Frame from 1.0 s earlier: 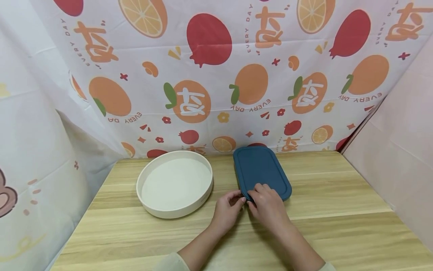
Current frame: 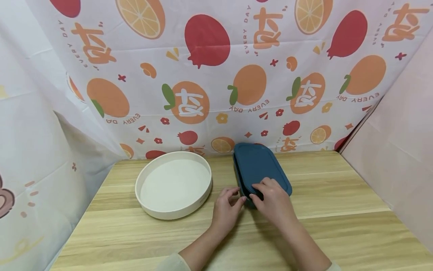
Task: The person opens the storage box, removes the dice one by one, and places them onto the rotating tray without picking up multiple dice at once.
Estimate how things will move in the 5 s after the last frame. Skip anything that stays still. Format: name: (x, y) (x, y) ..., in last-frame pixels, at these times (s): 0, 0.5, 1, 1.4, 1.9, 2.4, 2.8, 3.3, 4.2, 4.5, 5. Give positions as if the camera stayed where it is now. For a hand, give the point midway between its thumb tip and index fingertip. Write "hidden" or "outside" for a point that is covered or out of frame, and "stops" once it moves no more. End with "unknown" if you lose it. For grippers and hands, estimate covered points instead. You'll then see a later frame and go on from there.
dark blue box lid: (262, 170) (264, 161) (284, 155) (301, 155) (311, 164) (309, 170) (309, 173) stops
left hand: (233, 193) (237, 198) (240, 202) (240, 202) (240, 202) (240, 201) (240, 202) (240, 202) (222, 195) (185, 194) (145, 206)
right hand: (240, 193) (253, 180) (289, 163) (316, 162) (327, 171) (327, 183) (326, 186) (315, 175) (245, 183) (243, 185) (243, 188)

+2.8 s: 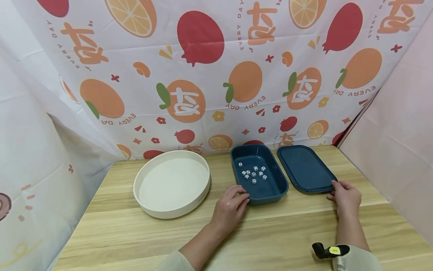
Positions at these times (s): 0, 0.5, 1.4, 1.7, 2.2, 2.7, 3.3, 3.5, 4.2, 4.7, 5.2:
small white die: (254, 181) (254, 181) (254, 181) (254, 181) (254, 181) (252, 180) (252, 182) (252, 182) (252, 184) (251, 181) (245, 169)
left hand: (238, 199) (238, 200) (220, 194) (183, 194) (143, 207) (140, 211) stops
right hand: (324, 182) (313, 171) (243, 180) (241, 183) (241, 186) (242, 184) (242, 186) (242, 186) (241, 186) (240, 185) (233, 170)

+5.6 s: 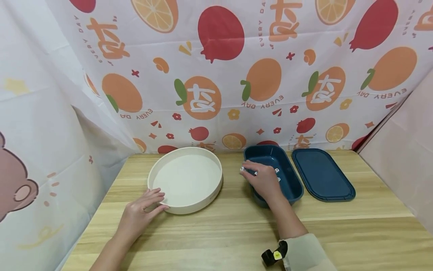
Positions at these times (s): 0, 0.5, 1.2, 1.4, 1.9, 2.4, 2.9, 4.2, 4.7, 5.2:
small white die: (242, 169) (211, 176) (198, 187) (198, 189) hidden hidden hidden (200, 194) stops
small white die: (278, 179) (278, 179) (278, 179) (278, 179) (278, 179) (278, 179) (278, 179) hidden (267, 185) (265, 185)
right hand: (229, 169) (197, 176) (184, 190) (184, 192) (188, 196) (188, 195) (183, 186) (263, 179) (254, 188) (251, 186)

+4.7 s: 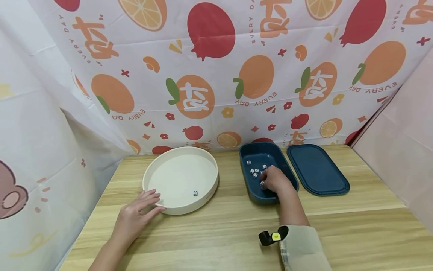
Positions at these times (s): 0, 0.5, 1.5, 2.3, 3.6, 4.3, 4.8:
small white die: (262, 183) (260, 182) (250, 164) (201, 187) (190, 192) (178, 202) (178, 202)
right hand: (250, 186) (247, 184) (238, 165) (188, 187) (178, 194) (178, 193) (179, 190)

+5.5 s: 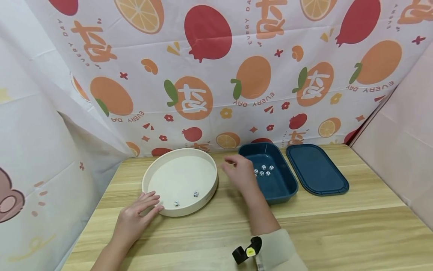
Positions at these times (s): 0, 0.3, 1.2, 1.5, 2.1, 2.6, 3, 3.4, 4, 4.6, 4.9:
small white die: hidden hidden hidden (251, 182) (251, 175) (250, 168) (248, 162) (235, 161) (202, 181) (192, 191) (191, 191)
right hand: (210, 161) (235, 158) (240, 178) (240, 183) (238, 177) (238, 169) (235, 164) (221, 162) (188, 182) (178, 193) (177, 193)

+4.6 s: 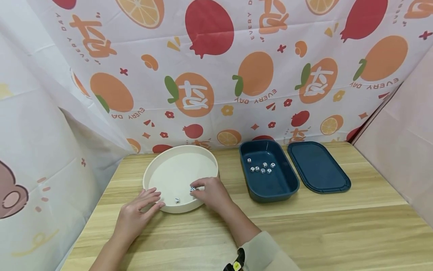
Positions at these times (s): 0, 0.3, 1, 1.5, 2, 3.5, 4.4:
small white die: (193, 189) (192, 189) (193, 188) (189, 197) stops
right hand: (179, 190) (178, 191) (178, 190) (179, 190) (179, 190) (229, 154) (255, 168)

